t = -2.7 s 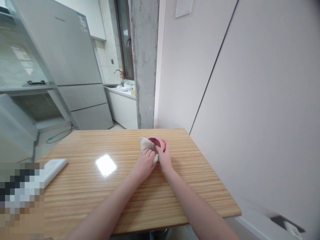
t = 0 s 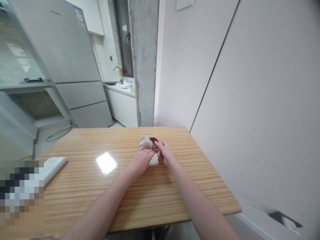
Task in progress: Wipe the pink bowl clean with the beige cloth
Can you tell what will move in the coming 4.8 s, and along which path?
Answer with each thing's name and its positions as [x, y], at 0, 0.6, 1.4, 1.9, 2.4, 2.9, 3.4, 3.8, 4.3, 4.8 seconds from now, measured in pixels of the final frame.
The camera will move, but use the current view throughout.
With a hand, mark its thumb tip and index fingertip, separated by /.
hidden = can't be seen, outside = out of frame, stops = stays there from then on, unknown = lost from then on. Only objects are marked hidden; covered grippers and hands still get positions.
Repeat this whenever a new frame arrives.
left hand: [153, 158]/[157, 158] [154, 159]/[158, 160] [151, 158]/[157, 157] [151, 157]/[155, 151] [151, 157]/[157, 157] [151, 157]/[156, 153] [152, 158]/[158, 155] [150, 158]/[156, 155] [152, 157]/[155, 151] [153, 158]/[158, 158]

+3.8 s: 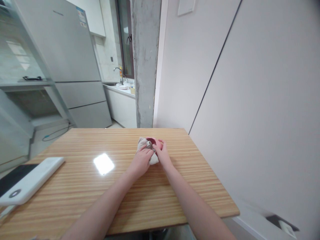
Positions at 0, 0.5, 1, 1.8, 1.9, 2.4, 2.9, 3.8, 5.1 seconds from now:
pink bowl: [153, 143] [151, 144] [154, 143] [155, 145] [154, 144] [154, 146] [154, 144] [157, 145] [147, 159]
beige cloth: [146, 147] [144, 148] [147, 147] [147, 147] [146, 146] [145, 147] [145, 146] [149, 145] [121, 135]
left hand: [150, 159]/[156, 157] [151, 158]/[155, 152] [152, 160]/[157, 159] [150, 161]/[156, 159] [151, 160]/[157, 158] [149, 161]/[155, 160] [151, 160]/[157, 156] [153, 157]/[155, 156] [126, 138]/[124, 132]
right hand: [154, 145]/[158, 140] [152, 147]/[157, 140] [157, 144]/[159, 139] [155, 146]/[159, 141] [155, 146]/[158, 141] [154, 146]/[157, 142] [153, 145]/[158, 140] [157, 143]/[159, 139] [152, 152]/[148, 147]

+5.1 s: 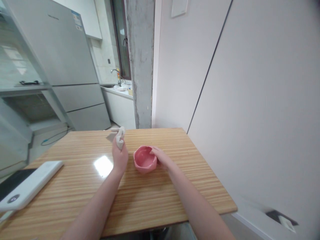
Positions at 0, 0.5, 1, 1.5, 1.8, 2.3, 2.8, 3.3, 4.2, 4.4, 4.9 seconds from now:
pink bowl: [145, 159] [154, 151] [154, 153] [153, 149] [152, 152] [152, 152] [154, 150] [153, 149] [152, 154] [156, 146] [156, 151]
beige cloth: [118, 137] [148, 142] [148, 143] [146, 142] [146, 142] [146, 143] [146, 145] [145, 144] [147, 145] stops
left hand: [123, 140]/[122, 134] [146, 153]/[151, 143] [145, 154]/[150, 149] [145, 151]/[147, 149] [145, 150]/[148, 147] [144, 150]/[147, 147] [145, 153]/[149, 150] [147, 155]/[151, 151] [147, 152]/[149, 150] [151, 155]/[153, 149] [148, 157]/[153, 152]
right hand: [150, 153]/[146, 148] [157, 144]/[159, 141] [154, 144]/[152, 143] [157, 140]/[153, 138] [155, 144]/[153, 140] [156, 142]/[152, 141] [155, 142]/[152, 141] [154, 142]/[155, 138] [154, 144]/[155, 142] stops

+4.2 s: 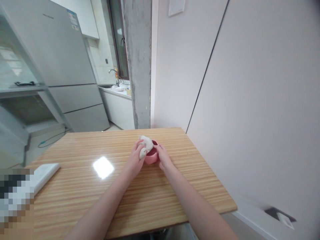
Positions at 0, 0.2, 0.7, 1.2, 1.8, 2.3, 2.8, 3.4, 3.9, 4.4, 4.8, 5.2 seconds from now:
pink bowl: [151, 154] [156, 146] [155, 151] [155, 151] [156, 150] [155, 148] [147, 152] [144, 150] [149, 148] [148, 149] [145, 151] [151, 147]
beige cloth: [146, 145] [146, 144] [147, 145] [145, 146] [144, 146] [143, 145] [136, 143] [134, 144] [140, 144] [137, 146] [136, 144] [140, 145]
left hand: [146, 153]/[149, 151] [150, 155]/[152, 149] [148, 157]/[152, 153] [147, 158]/[154, 154] [150, 158]/[155, 154] [150, 156]/[154, 152] [133, 143]/[137, 139] [138, 145]/[135, 138] [143, 147]/[141, 139] [142, 145]/[141, 139] [139, 145]/[139, 140] [143, 146]/[142, 139]

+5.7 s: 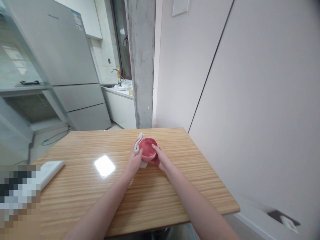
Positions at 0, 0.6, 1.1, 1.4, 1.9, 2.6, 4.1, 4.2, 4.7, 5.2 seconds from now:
beige cloth: [138, 145] [143, 147] [139, 147] [142, 146] [141, 147] [139, 145] hidden [138, 144] [144, 161] [143, 163]
right hand: [152, 144]/[152, 143] [154, 145]/[157, 143] [155, 144]/[155, 143] [157, 143]/[155, 142] [156, 144]/[155, 142] [152, 147]/[152, 143] [152, 149]/[153, 144] [154, 148]/[154, 144] [157, 145]/[160, 141] [154, 144]/[158, 143]

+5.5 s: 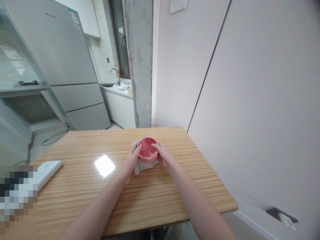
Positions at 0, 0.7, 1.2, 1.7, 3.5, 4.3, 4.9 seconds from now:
pink bowl: [147, 149] [148, 148] [149, 149] [148, 152] [150, 148] [178, 141] [183, 143]
beige cloth: [140, 164] [141, 163] [141, 164] [137, 160] hidden [143, 152] [144, 152]
right hand: [152, 143]/[152, 143] [153, 144]/[153, 142] [151, 144]/[153, 142] [152, 147]/[151, 145] [154, 145]/[154, 143] [183, 140]/[187, 138] [189, 142]/[188, 141]

